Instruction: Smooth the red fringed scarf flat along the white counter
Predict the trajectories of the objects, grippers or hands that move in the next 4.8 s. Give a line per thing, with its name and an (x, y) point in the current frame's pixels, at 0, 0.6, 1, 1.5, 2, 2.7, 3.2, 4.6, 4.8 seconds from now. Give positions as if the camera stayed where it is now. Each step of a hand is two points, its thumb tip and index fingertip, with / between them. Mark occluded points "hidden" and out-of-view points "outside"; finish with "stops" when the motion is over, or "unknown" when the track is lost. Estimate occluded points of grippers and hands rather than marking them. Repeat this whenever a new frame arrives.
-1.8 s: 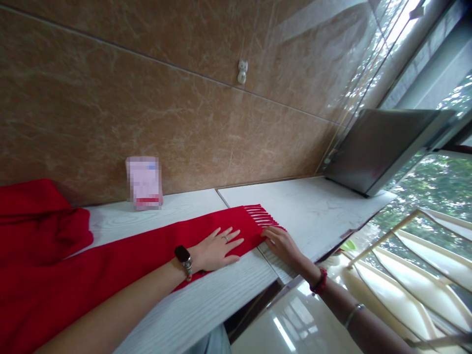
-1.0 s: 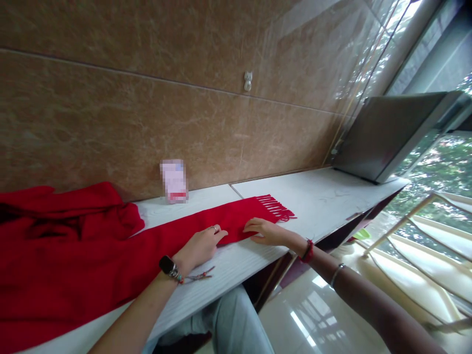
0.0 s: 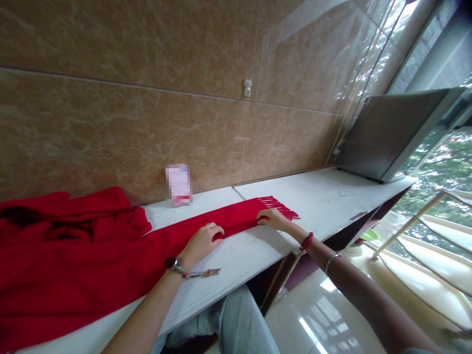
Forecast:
red fringed scarf: (173, 239) (174, 240) (173, 243) (172, 244) (173, 244) (175, 252) (176, 251) stops
left hand: (221, 238)/(225, 234) (220, 244)/(224, 247) (220, 247)/(222, 246) (220, 249)/(221, 245) (218, 247)/(224, 248) (233, 249)/(236, 248) (242, 258)/(242, 248) (243, 267)/(245, 245) (243, 267)/(245, 245)
right hand: (259, 220)/(256, 222) (270, 224)/(266, 227) (265, 234)/(256, 230) (231, 239)/(230, 242) (239, 239)/(240, 242) (243, 239)/(241, 241) (244, 232)/(236, 239) (243, 210)/(236, 206) (241, 214)/(234, 207)

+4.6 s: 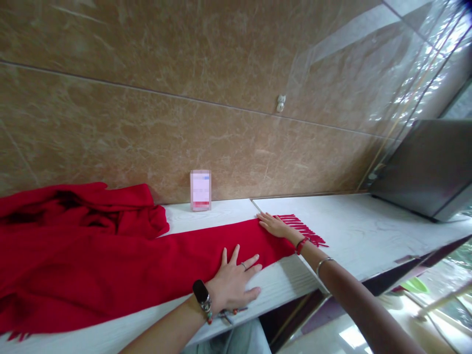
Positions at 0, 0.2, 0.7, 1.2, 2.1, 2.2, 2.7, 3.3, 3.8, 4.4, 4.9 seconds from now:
red fringed scarf: (192, 258) (193, 258) (191, 258) (191, 251) (200, 239) (198, 238) (195, 240) (194, 239) (200, 244) (199, 246) (198, 247)
left hand: (261, 293)/(264, 266) (261, 293)/(264, 266) (261, 291)/(263, 266) (244, 274)/(250, 263) (232, 259)/(241, 256) (233, 258)/(240, 255) (225, 260)/(230, 258) (204, 263)/(205, 257) (192, 262)/(193, 257) (189, 262)/(190, 261) (190, 266)/(189, 270)
right hand: (262, 226)/(255, 220) (260, 230)/(252, 221) (264, 225)/(259, 215) (255, 236)/(248, 227) (275, 216)/(268, 217) (264, 231)/(257, 229) (243, 257)/(241, 258) (229, 261)/(222, 251) (217, 253)/(217, 255) (213, 257)/(212, 259) (207, 263)/(206, 262)

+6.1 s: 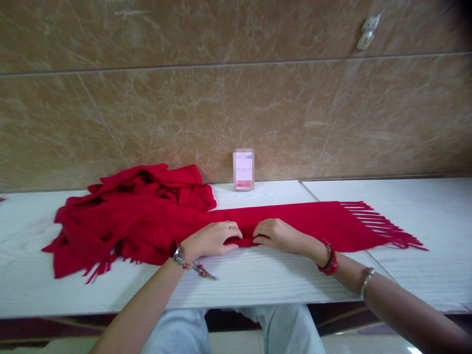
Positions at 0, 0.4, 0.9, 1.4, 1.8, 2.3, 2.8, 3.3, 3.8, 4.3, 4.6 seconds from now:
red fringed scarf: (245, 222) (245, 225) (244, 225) (244, 228) (244, 227) (246, 227) (248, 230) (249, 230) (248, 230) (251, 232) (252, 230)
left hand: (238, 246)/(243, 243) (249, 268)/(251, 259) (255, 276)/(262, 256) (254, 285)/(258, 256) unknown
right hand: (254, 241)/(252, 242) (264, 257)/(258, 259) (264, 228)/(252, 229) (263, 223)/(253, 214) (260, 224)/(252, 212) (316, 204)/(309, 195) (284, 219)/(276, 208) (313, 206)/(305, 194) (322, 225)/(311, 212) (263, 237)/(258, 217) (301, 236)/(292, 219)

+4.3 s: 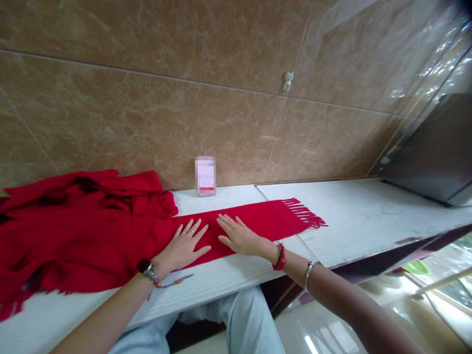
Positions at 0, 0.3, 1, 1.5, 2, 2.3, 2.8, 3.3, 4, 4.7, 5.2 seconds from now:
red fringed scarf: (212, 235) (213, 234) (208, 237) (204, 241) (204, 240) (202, 242) (198, 245) (199, 245) (201, 243) (210, 239) (222, 233)
left hand: (209, 247)/(208, 226) (208, 248)/(207, 227) (200, 235)/(198, 222) (197, 235)/(192, 222) (195, 238)/(192, 223) (190, 236)/(183, 223) (178, 247)/(170, 232) (192, 245)/(190, 229) (182, 247)/(178, 231) (213, 224)/(213, 215) (235, 210)/(234, 211)
right hand: (222, 238)/(218, 220) (254, 232)/(248, 219) (224, 221)/(219, 210) (202, 228)/(199, 216) (204, 231)/(201, 218) (201, 235)/(197, 222) (201, 238)/(197, 224) (202, 238)/(198, 223) (217, 237)/(212, 221) (259, 245)/(252, 243) (257, 242)/(256, 243)

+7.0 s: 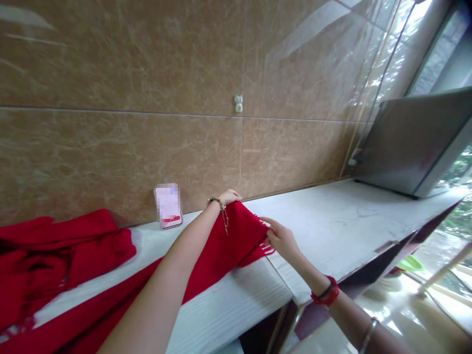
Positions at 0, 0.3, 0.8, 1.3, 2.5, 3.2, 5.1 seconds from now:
red fringed scarf: (206, 264) (220, 258) (191, 274) (187, 279) (167, 275) (174, 275) (169, 283)
left hand: (242, 197)/(241, 197) (250, 212)/(248, 211) (225, 230)/(224, 222) (238, 236)/(236, 225) (229, 252)/(226, 238) (226, 260)/(235, 261) (237, 263)/(242, 257)
right hand: (269, 232)/(256, 219) (273, 247)/(261, 236) (271, 249)/(258, 243) (273, 244)/(255, 239) (238, 231)/(234, 222) (271, 249)/(260, 248) (271, 245)/(260, 243)

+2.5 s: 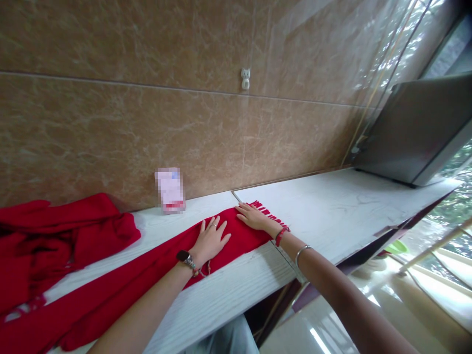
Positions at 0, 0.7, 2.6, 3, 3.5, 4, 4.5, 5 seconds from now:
red fringed scarf: (170, 260) (177, 260) (172, 268) (174, 263) (167, 266) (164, 270) (170, 269) (174, 261)
left hand: (231, 237)/(228, 224) (230, 244)/(238, 245) (241, 247)/(246, 241) (240, 248)/(231, 228) (209, 255)/(203, 236) (136, 257)/(152, 246) (100, 269)/(117, 262) (109, 246)/(108, 249)
right hand: (239, 217)/(235, 209) (274, 234)/(263, 233) (274, 230)/(263, 228) (238, 228)/(234, 218) (248, 227)/(242, 218) (233, 223)/(228, 216) (193, 235)/(187, 226) (194, 234)/(188, 223)

